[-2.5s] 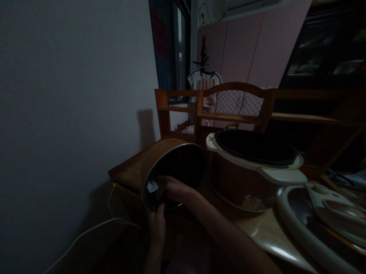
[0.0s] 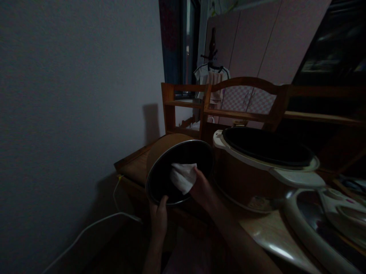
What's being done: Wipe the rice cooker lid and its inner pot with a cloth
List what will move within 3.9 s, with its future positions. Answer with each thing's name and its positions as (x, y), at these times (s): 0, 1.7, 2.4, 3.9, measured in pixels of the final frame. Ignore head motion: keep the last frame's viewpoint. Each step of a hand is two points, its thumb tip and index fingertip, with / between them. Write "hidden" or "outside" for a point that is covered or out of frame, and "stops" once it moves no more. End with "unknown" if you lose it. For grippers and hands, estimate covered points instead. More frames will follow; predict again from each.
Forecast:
white cloth: (184, 177) (191, 185) stops
right hand: (194, 168)/(184, 167) (187, 193)/(184, 188) (185, 188)/(185, 192) (183, 191)/(180, 189)

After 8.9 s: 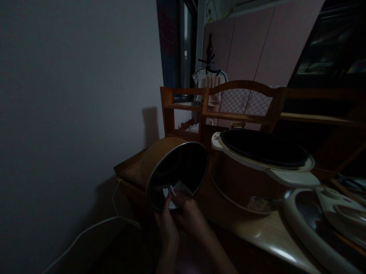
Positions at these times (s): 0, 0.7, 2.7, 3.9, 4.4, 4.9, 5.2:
white cloth: (176, 194) (175, 195) (176, 194) (176, 194) (192, 182) (194, 175) (197, 161)
left hand: (169, 195)/(162, 190) (167, 195)/(163, 191) (133, 208)/(129, 191) (169, 203)/(166, 196) unknown
right hand: (177, 213)/(168, 192) (178, 214)/(168, 193) (176, 213)/(169, 192) (180, 211)/(169, 191) (183, 206)/(185, 189) (181, 203)/(188, 172) (187, 174)/(196, 155)

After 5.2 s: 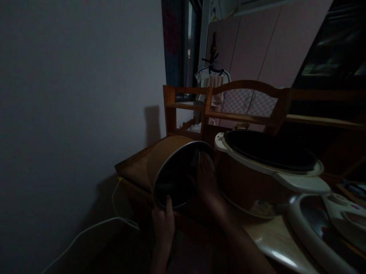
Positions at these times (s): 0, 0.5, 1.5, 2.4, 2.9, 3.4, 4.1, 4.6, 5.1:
brown inner pot with black interior: (180, 171) (182, 170) (182, 171) (178, 172) (162, 175) (165, 173) (172, 175) (178, 173) (172, 176)
white cloth: (200, 161) (201, 158) (201, 155) (187, 192) (167, 198) (168, 197) (186, 193) (186, 196) (166, 205)
left hand: (169, 197)/(173, 202) (173, 202)/(173, 199) (171, 205)/(173, 197) (165, 196)/(166, 196) (142, 198)/(138, 194) unknown
right hand: (189, 174)/(198, 156) (201, 169)/(199, 154) (202, 163)/(197, 151) (189, 214)/(180, 191) (172, 230)/(161, 196) (175, 231)/(163, 196) (185, 221)/(182, 191) (182, 224)/(181, 193) (164, 239)/(160, 202)

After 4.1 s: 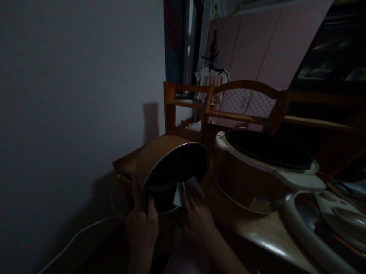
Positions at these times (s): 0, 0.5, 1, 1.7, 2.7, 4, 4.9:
brown inner pot with black interior: (173, 172) (180, 170) (174, 174) (175, 172) (179, 171) (182, 170) (182, 170)
white cloth: (187, 190) (187, 193) (168, 202) (179, 196) (194, 187) (199, 172) (198, 172)
left hand: (153, 199)/(154, 192) (162, 190)/(145, 178) (150, 193)/(150, 188) (157, 192)/(148, 188) (161, 201)/(165, 195) (161, 204)/(167, 196) (164, 199)/(168, 196)
right hand: (186, 218)/(182, 189) (183, 221)/(182, 190) (166, 235)/(161, 199) (170, 225)/(173, 193) (187, 204)/(183, 193) (197, 183)/(198, 168) (189, 184)/(196, 168)

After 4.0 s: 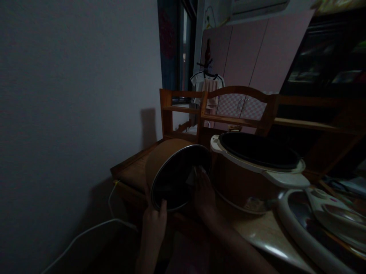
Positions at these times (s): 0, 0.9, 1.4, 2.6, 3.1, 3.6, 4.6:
right hand: (193, 186)/(195, 171) (186, 187)/(192, 171) (191, 177)/(187, 167) (196, 180)/(191, 171) (193, 177)/(188, 166) (194, 187)/(191, 175) (191, 176)/(188, 166)

